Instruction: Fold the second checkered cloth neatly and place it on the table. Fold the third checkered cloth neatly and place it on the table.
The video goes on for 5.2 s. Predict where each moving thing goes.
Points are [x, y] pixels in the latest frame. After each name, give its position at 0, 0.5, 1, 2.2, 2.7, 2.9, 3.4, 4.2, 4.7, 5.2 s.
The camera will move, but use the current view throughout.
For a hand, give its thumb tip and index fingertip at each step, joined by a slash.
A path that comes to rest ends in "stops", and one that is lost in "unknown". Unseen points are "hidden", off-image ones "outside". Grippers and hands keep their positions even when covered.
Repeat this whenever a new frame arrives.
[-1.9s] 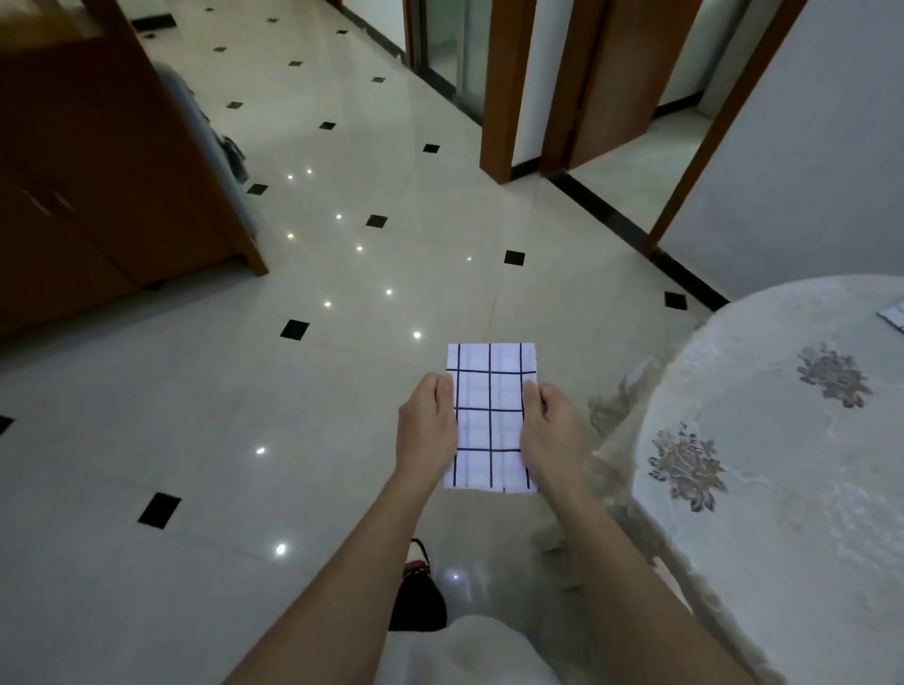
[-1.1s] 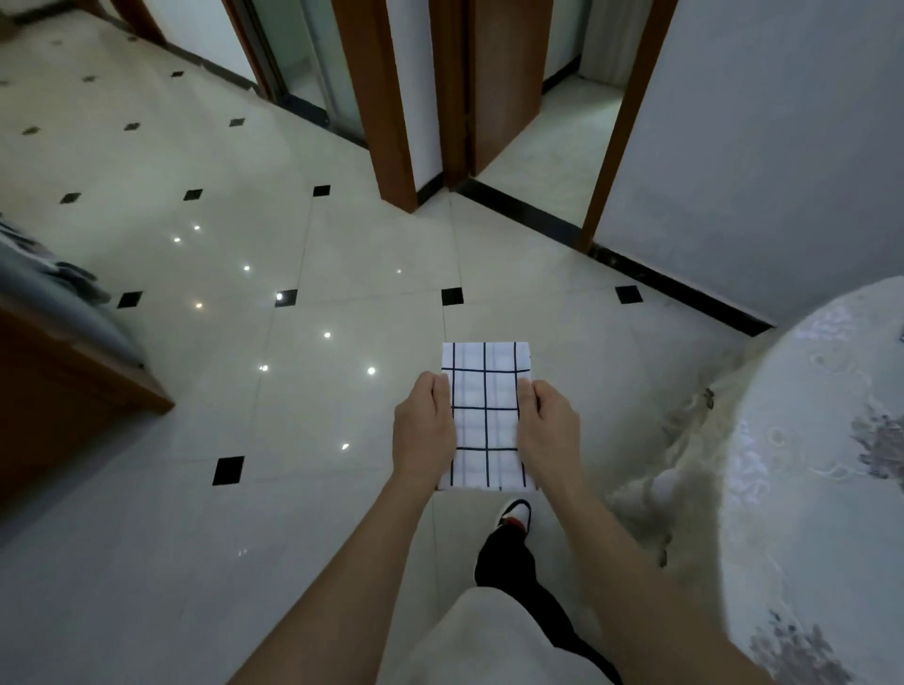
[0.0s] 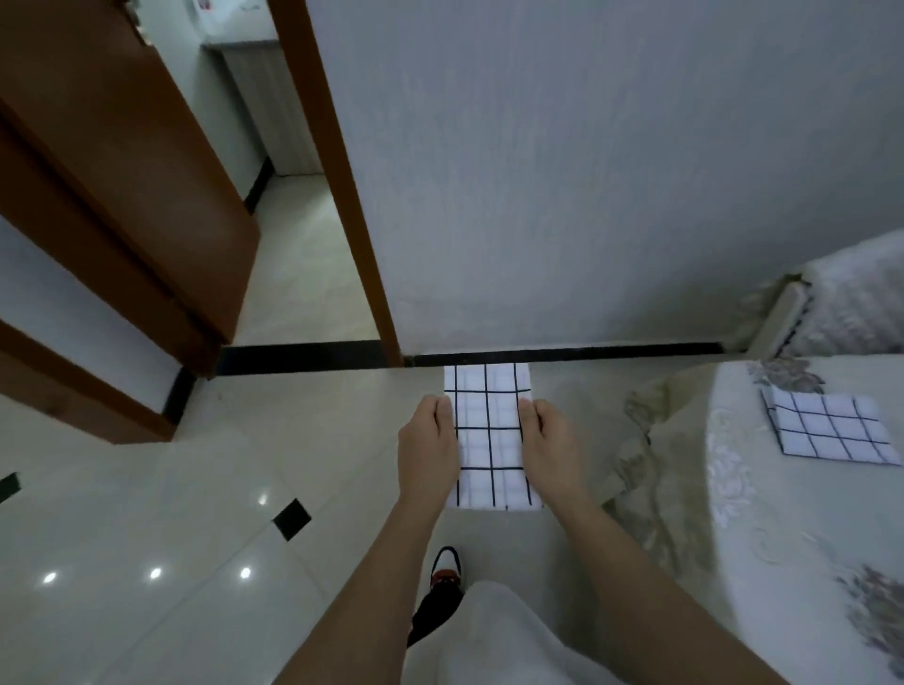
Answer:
folded white checkered cloth: [490, 436] [620, 390] [803, 490] [851, 565] [866, 564] [877, 577] stops
left hand: [443, 401]/[456, 425] [603, 325]/[598, 350] [842, 416]/[822, 432] [902, 497]/[889, 500] outside outside outside outside [771, 194]/[754, 178] [774, 137]/[773, 132]
right hand: [524, 401]/[524, 434] [679, 366]/[651, 384] outside/[868, 513] outside outside outside outside outside [829, 217]/[849, 210] [807, 158]/[835, 151]

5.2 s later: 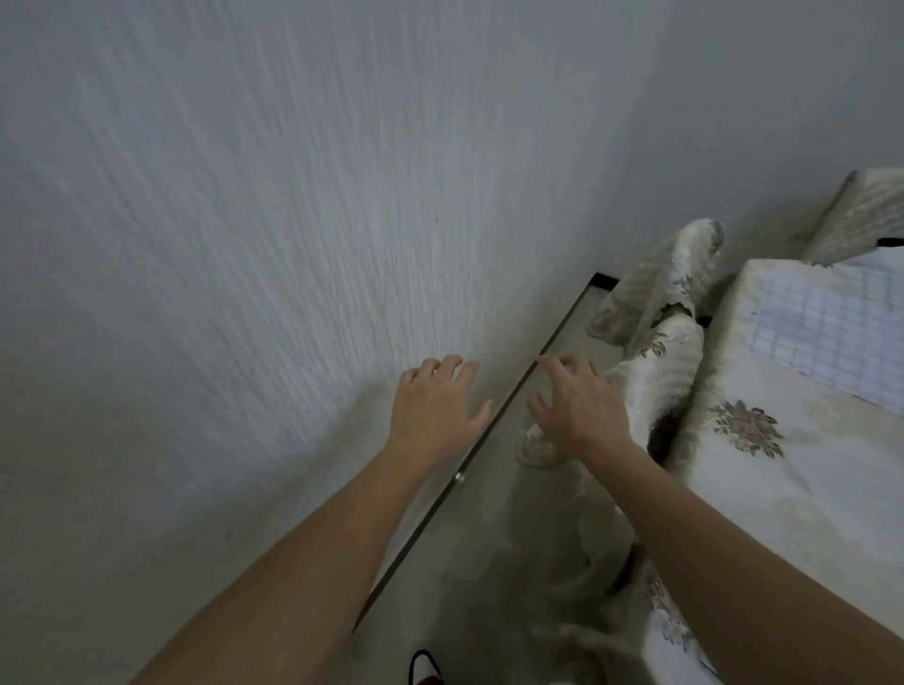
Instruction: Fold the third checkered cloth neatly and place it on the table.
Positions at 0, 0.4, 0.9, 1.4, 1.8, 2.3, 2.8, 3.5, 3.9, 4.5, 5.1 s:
white checkered cloth: [833, 339] [833, 339] [833, 339] [833, 339] [833, 339] [833, 339] [833, 339] [855, 356] [855, 358] [859, 355] [799, 303]
left hand: [488, 401]/[467, 369] [504, 339]/[491, 314] [566, 254]/[556, 242] [633, 214]/[627, 204] [683, 200]/[684, 190] [778, 198]/[787, 192] [820, 256]/[844, 258] [758, 291]/[787, 307] [760, 294]/[783, 307] [775, 287]/[782, 301] [758, 232]/[747, 250]
right hand: [531, 394]/[542, 365] [542, 343]/[556, 322] [591, 262]/[604, 251] [668, 232]/[681, 226] [706, 222]/[721, 221] [788, 229]/[810, 231] [827, 283]/[850, 293] [750, 321]/[776, 338] [755, 325]/[774, 338] [759, 329]/[774, 336] [728, 283]/[744, 272]

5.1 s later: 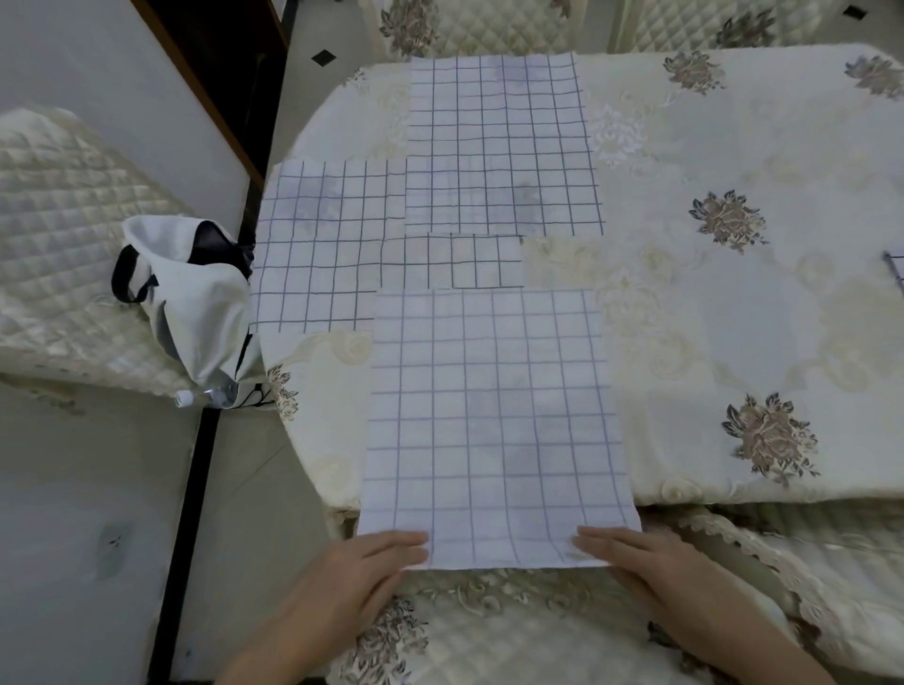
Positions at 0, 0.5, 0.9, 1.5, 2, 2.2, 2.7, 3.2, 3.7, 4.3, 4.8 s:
white checkered cloth: [493, 421] [494, 398] [492, 384] [492, 383] [489, 370] [489, 371] [487, 372] [485, 378] [493, 376] [494, 391] [492, 395]
left hand: [406, 565]/[433, 556] [406, 345]/[407, 351] [407, 310]/[404, 312] [399, 304]/[396, 301] [475, 385]/[463, 347] [470, 403]/[454, 359] [430, 388]/[408, 352] [428, 340]/[409, 300] [430, 330]/[405, 289] [583, 345]/[608, 348] [589, 356]/[619, 358]
right hand: [603, 571]/[570, 555] [568, 347]/[575, 353] [552, 311]/[558, 315] [549, 303]/[559, 305] [494, 380]/[499, 351] [476, 397]/[491, 362] [543, 388]/[580, 350] [536, 334]/[562, 297] [572, 333]/[600, 292] [600, 400]/[619, 397] [598, 390]/[613, 402]

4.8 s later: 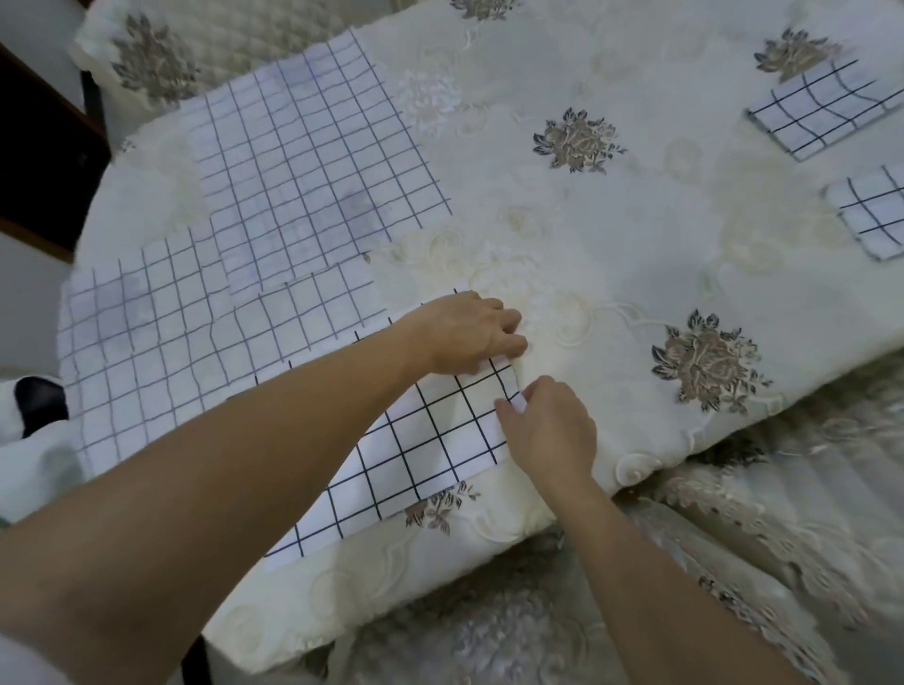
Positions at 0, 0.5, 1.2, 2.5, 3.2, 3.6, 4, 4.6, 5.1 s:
white checkered cloth: [410, 438] [436, 441] [452, 428] [429, 445] [437, 451] [432, 452] [439, 456] [426, 444] [418, 457]
left hand: [481, 359]/[514, 346] [523, 360]/[543, 348] [483, 305]/[493, 289] [338, 461]/[358, 435] [422, 424]/[439, 385] [455, 424]/[472, 371] [420, 403]/[418, 345] [391, 434]/[384, 377] [355, 426]/[332, 387]
right hand: [503, 395]/[528, 399] [547, 372]/[559, 363] [568, 323]/[560, 335] [426, 529]/[430, 519] [413, 513]/[421, 495] [425, 415]/[472, 378] [477, 463]/[546, 428] [419, 500]/[479, 450] [459, 421]/[461, 391]

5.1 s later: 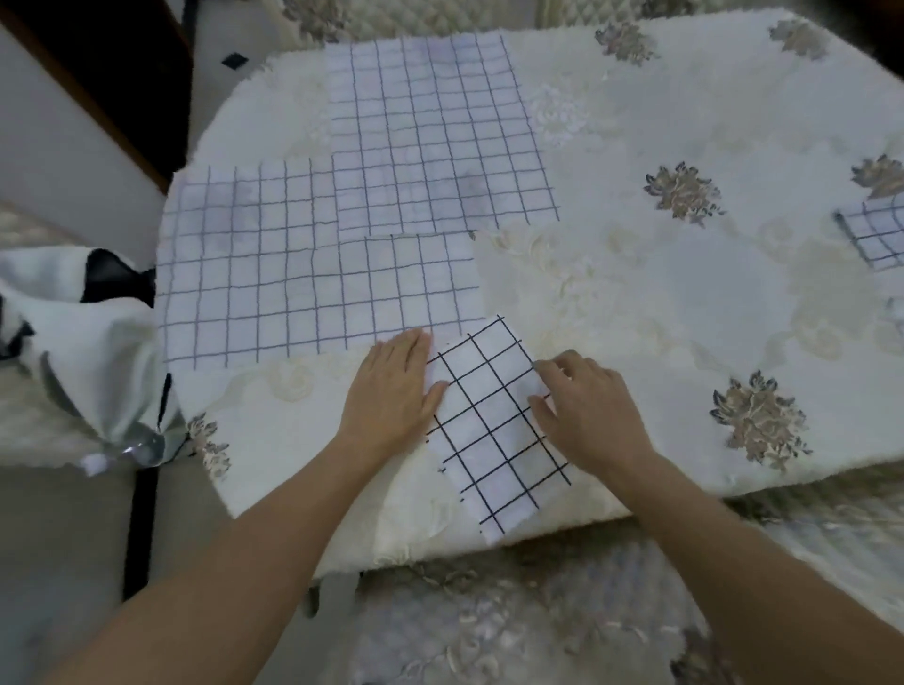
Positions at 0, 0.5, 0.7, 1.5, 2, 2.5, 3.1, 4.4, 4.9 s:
white checkered cloth: [489, 427] [507, 425] [504, 424] [494, 436] [500, 415] [496, 384] [494, 411] stops
left hand: [441, 381]/[420, 342] [441, 377]/[411, 347] [446, 377]/[416, 349] [450, 380]/[435, 351] [460, 355]/[452, 335] [456, 323]/[457, 318] [475, 444]/[476, 432] [503, 457]/[494, 420] [504, 422]/[476, 368]
right hand: [538, 404]/[543, 378] [506, 348]/[485, 320] [487, 340]/[466, 315] [492, 360]/[487, 336] [509, 330]/[502, 328] [516, 303]/[503, 308] [546, 425]/[534, 408] [553, 438]/[545, 429] [552, 443]/[546, 431]

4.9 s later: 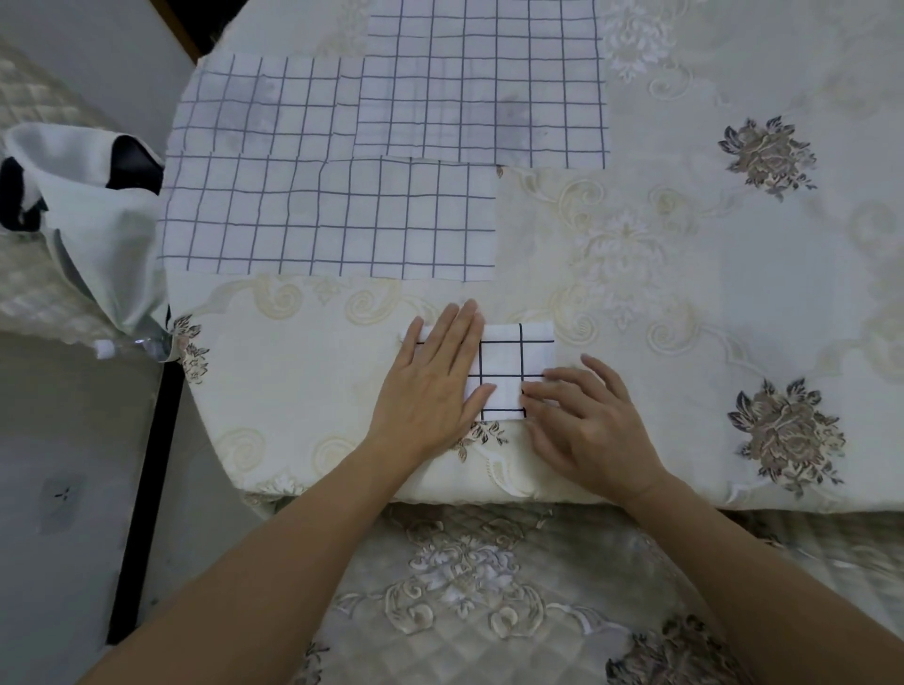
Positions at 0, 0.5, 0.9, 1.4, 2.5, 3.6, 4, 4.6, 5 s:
white checkered cloth: [483, 371] [476, 369] [485, 371] [477, 371] [476, 379] [522, 366] [595, 418] outside outside
left hand: [487, 379]/[469, 315] [478, 381]/[462, 317] [463, 370]/[435, 313] [451, 380]/[427, 319] [451, 422]/[447, 377] [453, 328]/[478, 367] [525, 362]/[536, 412] outside outside
right hand: [534, 411]/[531, 397] [449, 371]/[476, 314] [511, 377]/[550, 317] [494, 366]/[548, 308] [470, 345]/[487, 324] [573, 344]/[547, 356] [672, 394]/[663, 454] outside outside

